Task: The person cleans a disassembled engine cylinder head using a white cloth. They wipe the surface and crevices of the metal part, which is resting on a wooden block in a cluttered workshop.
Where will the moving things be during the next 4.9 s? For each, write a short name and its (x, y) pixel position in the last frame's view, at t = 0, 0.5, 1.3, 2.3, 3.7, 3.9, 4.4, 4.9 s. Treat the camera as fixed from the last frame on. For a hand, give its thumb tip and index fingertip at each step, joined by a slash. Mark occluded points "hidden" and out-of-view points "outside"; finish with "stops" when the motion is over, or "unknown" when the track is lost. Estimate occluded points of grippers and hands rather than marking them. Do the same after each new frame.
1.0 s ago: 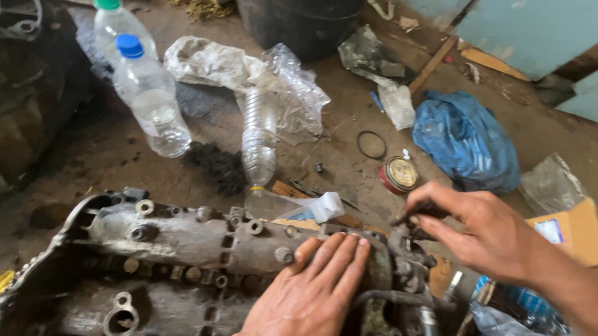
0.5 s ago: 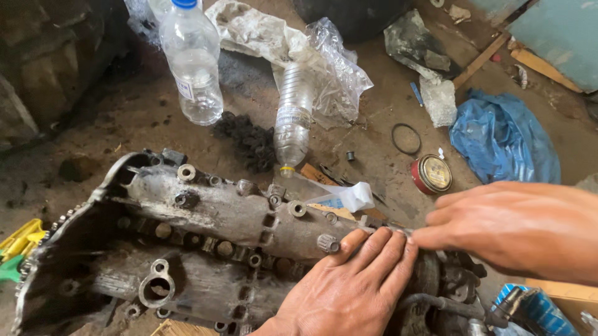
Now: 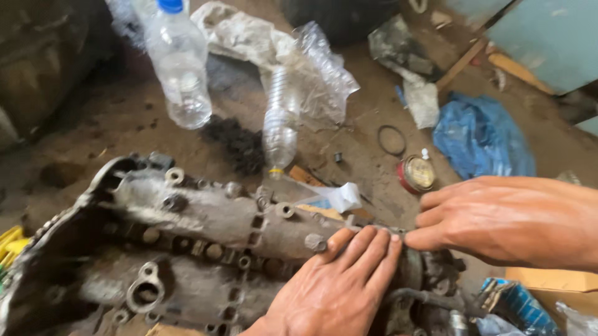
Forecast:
small dark flat metal plate: hidden hidden (463, 215) (464, 206) (449, 198) (464, 208) (519, 221) (480, 229)
left hand: (376, 296)/(393, 239) (377, 292)/(394, 236) (402, 277)/(395, 220) (439, 216)/(443, 202) (432, 219)/(436, 199) (439, 224)/(446, 208) (461, 225)/(468, 204) (446, 225)/(447, 216)
right hand: (466, 253)/(429, 245) (456, 252)/(444, 246) (462, 226)/(465, 197) (461, 224)/(475, 199) (452, 219)/(460, 205) (461, 225)/(460, 216) (512, 236)/(522, 213) (482, 238)/(481, 223)

